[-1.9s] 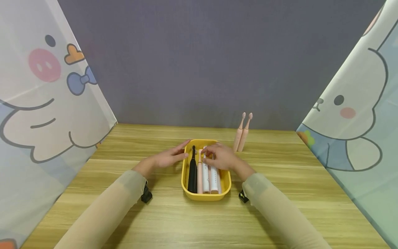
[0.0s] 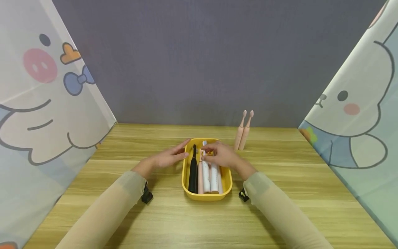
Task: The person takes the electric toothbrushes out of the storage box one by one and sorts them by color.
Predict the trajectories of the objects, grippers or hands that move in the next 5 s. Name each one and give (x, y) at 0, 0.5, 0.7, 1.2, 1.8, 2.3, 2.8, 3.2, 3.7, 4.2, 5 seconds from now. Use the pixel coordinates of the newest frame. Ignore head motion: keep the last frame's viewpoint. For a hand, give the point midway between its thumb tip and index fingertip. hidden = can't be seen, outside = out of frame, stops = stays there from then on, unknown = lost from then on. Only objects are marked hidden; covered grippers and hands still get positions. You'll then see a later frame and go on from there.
white electric toothbrush: (206, 171) (207, 164) (206, 161) (206, 156) (207, 151) (208, 152) (205, 155) (205, 156) (208, 155) (214, 148) (243, 140)
right hand: (200, 155) (202, 145) (202, 143) (203, 140) (205, 140) (208, 139) (203, 150) (204, 155) (207, 158) (214, 152) (243, 143)

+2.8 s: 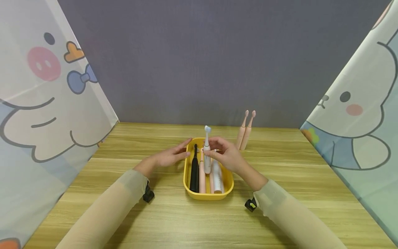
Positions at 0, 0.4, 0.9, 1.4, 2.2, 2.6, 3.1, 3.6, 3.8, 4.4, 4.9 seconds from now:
white electric toothbrush: (207, 154) (207, 155) (210, 155) (216, 148) (245, 139) (257, 143) (269, 141) (276, 141) (278, 140) (276, 136) (275, 133)
right hand: (204, 150) (206, 155) (208, 158) (216, 151) (244, 143) (258, 145) (270, 144) (278, 142) (279, 142) (278, 138) (276, 135)

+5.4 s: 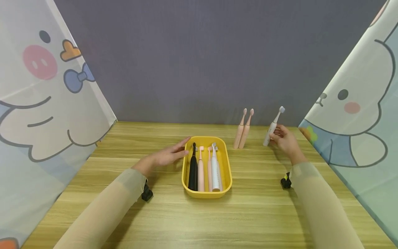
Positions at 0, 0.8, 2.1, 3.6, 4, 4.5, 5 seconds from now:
right hand: (274, 131) (273, 129) (280, 133) (218, 154) (213, 163) (206, 157) (195, 155)

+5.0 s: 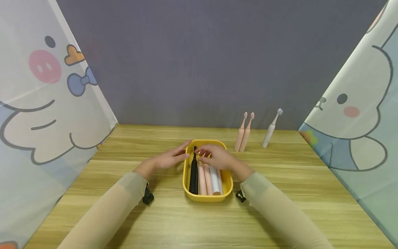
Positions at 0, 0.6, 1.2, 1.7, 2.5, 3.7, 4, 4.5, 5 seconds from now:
black electric toothbrush: (194, 174) (195, 174) (197, 171) (199, 167) (203, 153) (205, 150) (205, 152) stops
right hand: (196, 158) (195, 161) (193, 162) (195, 156) (204, 143) (206, 141) (203, 147) (202, 151) (203, 153)

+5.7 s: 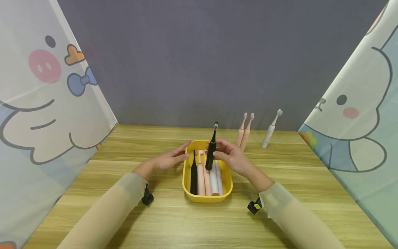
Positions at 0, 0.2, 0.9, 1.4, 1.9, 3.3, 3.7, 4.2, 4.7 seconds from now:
black electric toothbrush: (211, 151) (219, 147) (251, 144) (267, 146) (287, 144) (310, 143) stops
right hand: (210, 149) (218, 146) (251, 143) (268, 145) (290, 142) (316, 141) stops

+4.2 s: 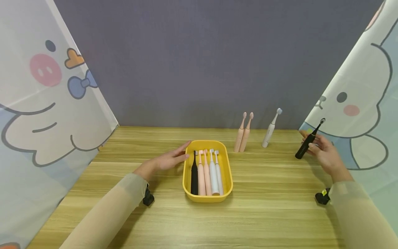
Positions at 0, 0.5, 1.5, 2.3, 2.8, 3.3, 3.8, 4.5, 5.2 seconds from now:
right hand: (314, 140) (314, 140) (322, 141) (310, 149) (274, 150) (245, 147) (217, 146) (201, 149) (200, 155)

